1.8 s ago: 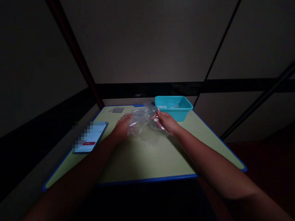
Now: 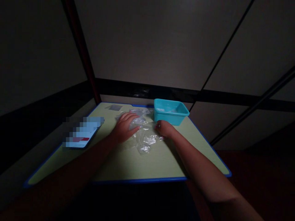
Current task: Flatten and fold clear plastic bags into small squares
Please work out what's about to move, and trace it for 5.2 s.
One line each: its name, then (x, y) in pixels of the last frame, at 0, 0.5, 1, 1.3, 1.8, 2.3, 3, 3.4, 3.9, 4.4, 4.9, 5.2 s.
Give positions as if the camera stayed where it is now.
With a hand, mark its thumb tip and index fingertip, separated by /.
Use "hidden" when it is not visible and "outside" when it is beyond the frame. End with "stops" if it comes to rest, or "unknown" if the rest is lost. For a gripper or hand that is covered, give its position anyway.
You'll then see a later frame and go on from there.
clear plastic glove-shaped bag: (144, 134) (145, 128) (143, 128) (140, 126) (143, 135) (142, 144) (143, 149) (142, 153) (137, 155) (140, 151) stops
left hand: (140, 128)/(140, 118) (137, 118)/(138, 116) (133, 119)/(133, 112) (128, 113)/(130, 113) (136, 124)/(135, 123) (134, 126)/(133, 125) (142, 164)/(149, 135) (144, 149)/(145, 128) (140, 153)/(140, 128) (141, 152)/(141, 127) (143, 149)/(148, 135) (144, 150)/(148, 134)
right hand: (154, 128)/(157, 129) (159, 113)/(161, 116) (155, 114)/(157, 118) (152, 119)/(156, 121) (153, 121)/(157, 122) (158, 129)/(157, 132) (157, 127)/(158, 130) (154, 123)/(155, 123) (137, 144)/(137, 127) (164, 163)/(158, 145) (158, 186)/(150, 156) (165, 203)/(153, 167)

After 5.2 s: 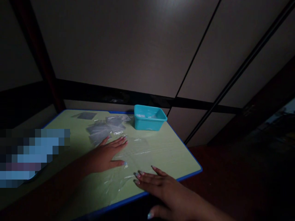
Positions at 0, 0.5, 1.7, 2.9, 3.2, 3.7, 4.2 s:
clear plastic glove-shaped bag: (122, 166) (125, 166) (114, 169) (112, 176) (113, 175) (113, 172) (123, 175)
left hand: (124, 163)/(129, 144) (124, 161)/(128, 143) (117, 134)/(119, 123) (116, 145)/(112, 143) (116, 144)/(112, 142) (108, 137)/(106, 139) (130, 180)/(132, 142)
right hand: outside/(136, 183) (137, 186)/(137, 181) (124, 165)/(125, 142) (137, 188)/(121, 158) unknown

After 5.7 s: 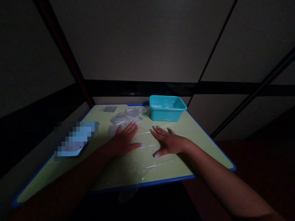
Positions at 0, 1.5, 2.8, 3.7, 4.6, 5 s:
left hand: (142, 144)/(139, 127) (147, 165)/(149, 133) (133, 123)/(131, 118) (142, 149)/(143, 139) (141, 146)/(144, 139) (141, 160)/(145, 134)
right hand: (155, 158)/(150, 130) (158, 154)/(154, 126) (157, 138)/(154, 124) (157, 149)/(153, 136) (158, 143)/(155, 140) (159, 160)/(151, 129)

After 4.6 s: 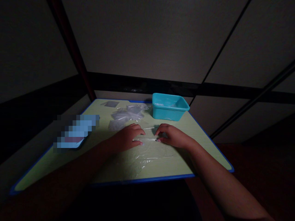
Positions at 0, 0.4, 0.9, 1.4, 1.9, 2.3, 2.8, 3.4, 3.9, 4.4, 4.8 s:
clear plastic glove-shaped bag: (145, 149) (146, 149) (147, 146) (147, 145) (147, 147) (147, 146) (138, 143) (141, 141) (138, 141) (136, 143) (139, 140)
left hand: (142, 142)/(145, 136) (141, 156)/(146, 131) (142, 149)/(147, 132) (142, 151)/(149, 134) (140, 158)/(145, 131) (141, 145)/(140, 125) (123, 119)/(119, 110) (135, 128)/(132, 114) (137, 127)/(136, 115) (137, 128)/(135, 117) (140, 124)/(142, 127)
right hand: (158, 141)/(156, 138) (159, 157)/(152, 127) (157, 151)/(150, 132) (158, 155)/(149, 133) (162, 161)/(152, 131) (159, 156)/(153, 127) (159, 156)/(154, 129) (161, 154)/(156, 128) (152, 179)/(135, 161) (148, 189)/(129, 166) (148, 160)/(137, 146)

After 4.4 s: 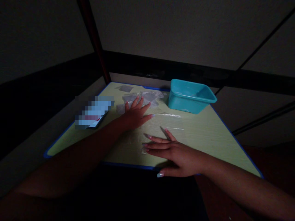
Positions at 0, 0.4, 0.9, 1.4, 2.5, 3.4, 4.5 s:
left hand: (152, 115)/(150, 104) (157, 112)/(157, 115) (152, 131)/(156, 123) (140, 141)/(156, 125) (150, 111)/(152, 106) (154, 136)/(157, 119) (153, 115)/(155, 104)
right hand: (161, 178)/(143, 153) (163, 150)/(152, 134) (165, 138)/(158, 133) (164, 140)/(158, 133) (164, 152)/(152, 139) (168, 128)/(164, 117) (169, 132)/(161, 125)

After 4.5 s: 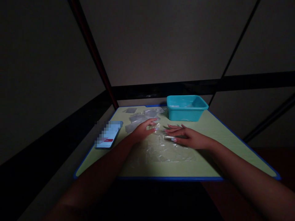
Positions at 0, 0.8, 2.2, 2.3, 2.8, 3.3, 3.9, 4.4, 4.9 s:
clear plastic glove-shaped bag: (159, 146) (162, 146) (165, 146) (166, 146) (164, 147) (161, 146) stops
small folded plastic square: (130, 128) (130, 128) (130, 128) (130, 128) (130, 128) (130, 128) hidden hidden (137, 119)
left hand: (156, 130)/(157, 119) (159, 129)/(160, 134) (163, 149)/(166, 134) (164, 148)/(166, 132) (161, 138)/(161, 124) (152, 128)/(151, 122) (146, 126)/(142, 126) (146, 121)/(143, 119) (140, 112)/(140, 113)
right hand: (172, 141)/(165, 137) (173, 139)/(168, 135) (174, 142)/(170, 127) (175, 140)/(173, 125) (172, 146)/(166, 129) (174, 149)/(167, 129) unknown

